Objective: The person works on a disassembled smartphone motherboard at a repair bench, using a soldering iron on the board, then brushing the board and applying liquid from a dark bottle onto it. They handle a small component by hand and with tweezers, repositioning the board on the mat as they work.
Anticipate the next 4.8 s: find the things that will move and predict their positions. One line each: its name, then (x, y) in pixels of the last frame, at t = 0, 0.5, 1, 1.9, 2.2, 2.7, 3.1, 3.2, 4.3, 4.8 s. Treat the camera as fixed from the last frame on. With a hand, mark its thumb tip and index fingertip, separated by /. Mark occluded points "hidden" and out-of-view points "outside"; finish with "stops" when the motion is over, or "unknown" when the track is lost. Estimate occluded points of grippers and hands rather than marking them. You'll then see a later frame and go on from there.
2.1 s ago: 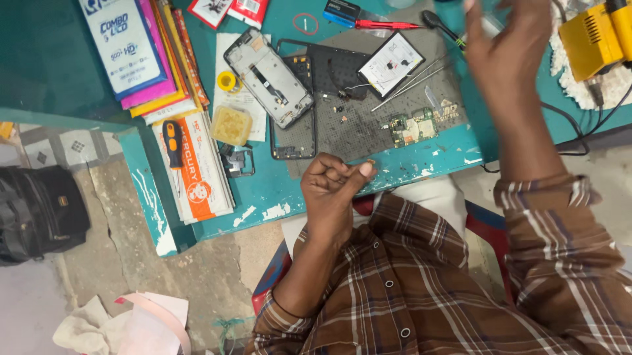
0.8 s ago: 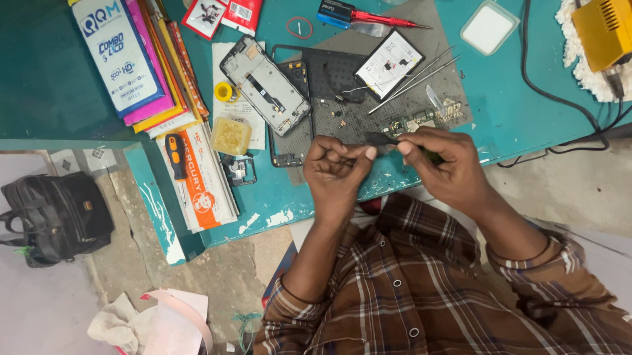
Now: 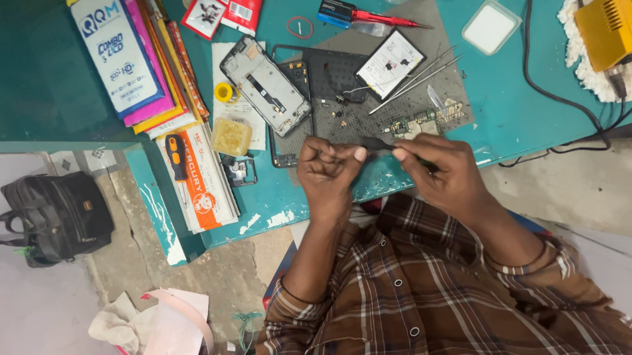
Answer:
green and black toothbrush: (411, 154) (414, 154) (420, 155) (499, 115) (484, 90) (483, 98) stops
dark bottle: hidden hidden hidden hidden hidden hidden hidden (447, 40) (423, 132) (458, 62)
tiny silver phone component: (362, 148) (358, 143) (366, 142) (383, 121) stops
small camera module with gold connector: (339, 113) (339, 113) (339, 113) (339, 113) (339, 113) (352, 128) (355, 151) (360, 149) (380, 160) (375, 163)
left hand: (357, 151)/(332, 151) (353, 150)/(329, 149) (362, 143)/(340, 142) (322, 135)/(320, 128) (343, 138)/(339, 130) (350, 141)/(349, 138) (343, 157)/(333, 164) (345, 160)/(329, 162) (364, 175)/(342, 174) (359, 176)/(341, 174)
right hand: (399, 159)/(395, 150) (399, 155)/(395, 146) (410, 159)/(405, 148) (495, 119)/(494, 101) (484, 102)/(487, 77) unknown

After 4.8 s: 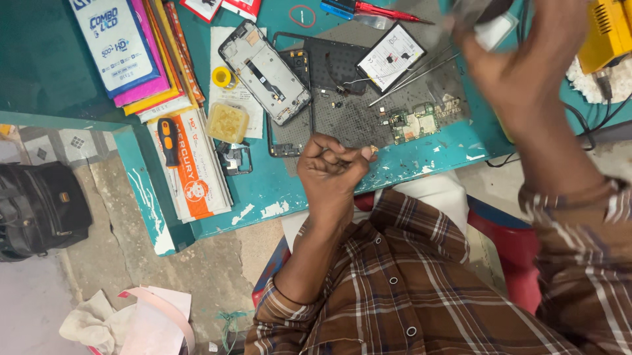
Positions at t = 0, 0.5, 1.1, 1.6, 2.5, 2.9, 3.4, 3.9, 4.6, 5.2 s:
green and black toothbrush: (488, 78) (488, 78) (439, 129) (416, 151) (428, 158) (421, 159) (419, 157) (488, 121) (486, 104) (485, 104)
dark bottle: (484, 10) outside outside stops
small camera module with gold connector: (373, 150) (362, 152) (372, 133) (371, 127) (355, 133) (345, 138) (358, 139) (379, 121) (385, 121) (385, 121)
left hand: (363, 153)/(345, 150) (354, 156)/(334, 154) (363, 137)/(343, 139) (366, 132)/(344, 136) (351, 138)/(328, 143) (341, 145)/(317, 147) (352, 141)/(328, 141) (379, 122)/(368, 113) (348, 109)/(343, 102) (340, 112)/(335, 108)

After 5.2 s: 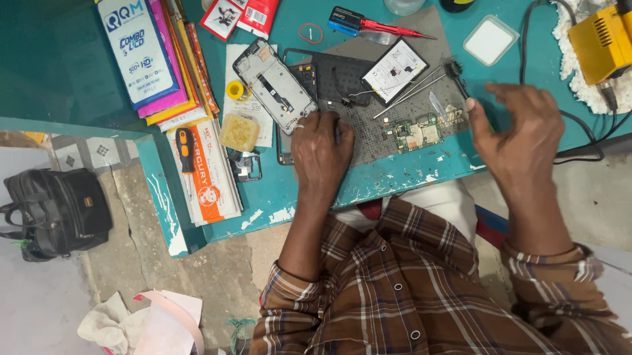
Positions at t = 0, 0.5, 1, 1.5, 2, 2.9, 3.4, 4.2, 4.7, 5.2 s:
green and black toothbrush: (472, 106) (472, 106) (472, 106) (472, 106) (472, 106) (472, 106) (472, 106) (468, 114) (411, 166) (422, 167)
dark bottle: (457, 4) (465, 48) (472, 89) (479, 127) (444, 128) (442, 120) (448, 70) (455, 9) stops
tiny black phone component: (337, 118) (355, 131) (344, 144) (365, 153) (369, 168) (376, 167) (370, 173) (358, 153) (365, 151) (350, 143)
left hand: (339, 123)/(335, 120) (353, 134)/(350, 133) (343, 141)/(348, 141) (360, 159)/(361, 154) (360, 172)/(362, 172) (367, 170)/(367, 170) (361, 177)/(361, 177) (351, 158)/(351, 153) (362, 157)/(359, 153) (346, 151)/(342, 146)

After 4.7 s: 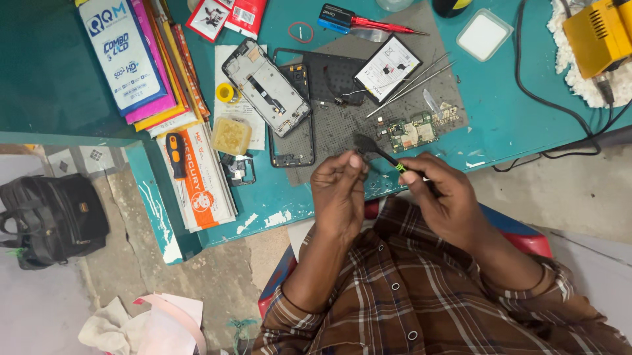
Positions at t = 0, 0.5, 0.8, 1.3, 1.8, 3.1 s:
green and black toothbrush: (405, 171) (414, 170) (399, 175) (391, 185) (395, 187) (479, 93)
tiny black phone component: (358, 154) (343, 146) (350, 149) (337, 143) (334, 145) hidden
left hand: (355, 160)/(352, 157) (339, 155)/(334, 150) (349, 158)/(345, 154) (334, 150)/(327, 140) (331, 151)/(323, 141) (325, 109)/(319, 102)
right hand: (407, 179)/(399, 163) (413, 180)/(407, 163) (402, 183)/(397, 166) (394, 188)/(389, 171) (400, 189)/(395, 174) (490, 120)/(483, 109)

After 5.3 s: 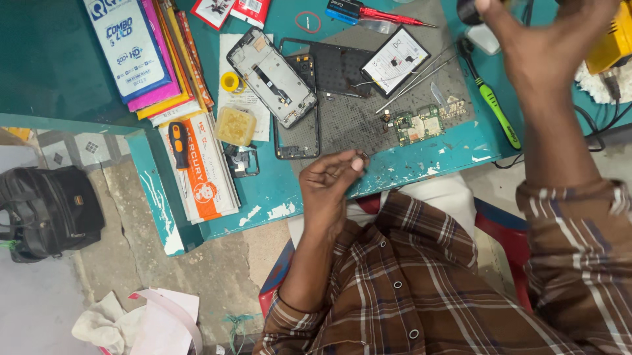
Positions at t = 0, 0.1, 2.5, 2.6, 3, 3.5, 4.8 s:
green and black toothbrush: (488, 94) (488, 94) (488, 94) (488, 94) (493, 88) (419, 165) (409, 168)
dark bottle: hidden (514, 16) hidden (464, 1) hidden hidden hidden
black camera module: (361, 156) (363, 155) (378, 161) (375, 159) (368, 156) (361, 153) (340, 144)
left hand: (358, 165)/(353, 153) (358, 163)/(354, 153) (372, 169)/(364, 157) (368, 166)/(361, 154) (361, 164)/(353, 154) (361, 158)/(341, 152) (339, 145)/(315, 139)

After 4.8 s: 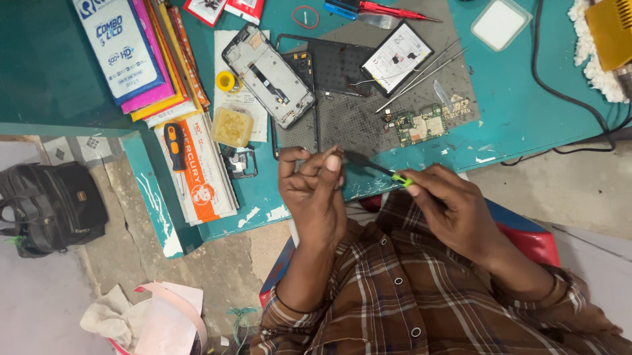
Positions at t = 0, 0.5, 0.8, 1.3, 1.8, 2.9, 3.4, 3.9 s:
green and black toothbrush: (406, 182) (436, 169) (502, 84) (492, 77) (482, 82) stops
black camera module: (337, 152) (335, 149) (381, 143) (382, 128) stops
orange flex ribbon cable: (345, 94) (345, 94) (345, 94) (345, 94) (324, 163) (368, 160) (371, 173) (384, 200)
left hand: (333, 160)/(308, 153) (335, 158)/(312, 147) (388, 151)/(374, 135) (391, 125)/(370, 109) (317, 166)/(307, 156) (356, 154)/(358, 148) (363, 157)/(367, 149) (383, 182)/(388, 172)
right hand: (412, 188)/(403, 167) (437, 175)/(432, 153) (507, 111)/(511, 91) (502, 106)/(497, 95) (403, 104)/(411, 101) (387, 188)/(388, 183) (469, 58)/(506, 32) unknown

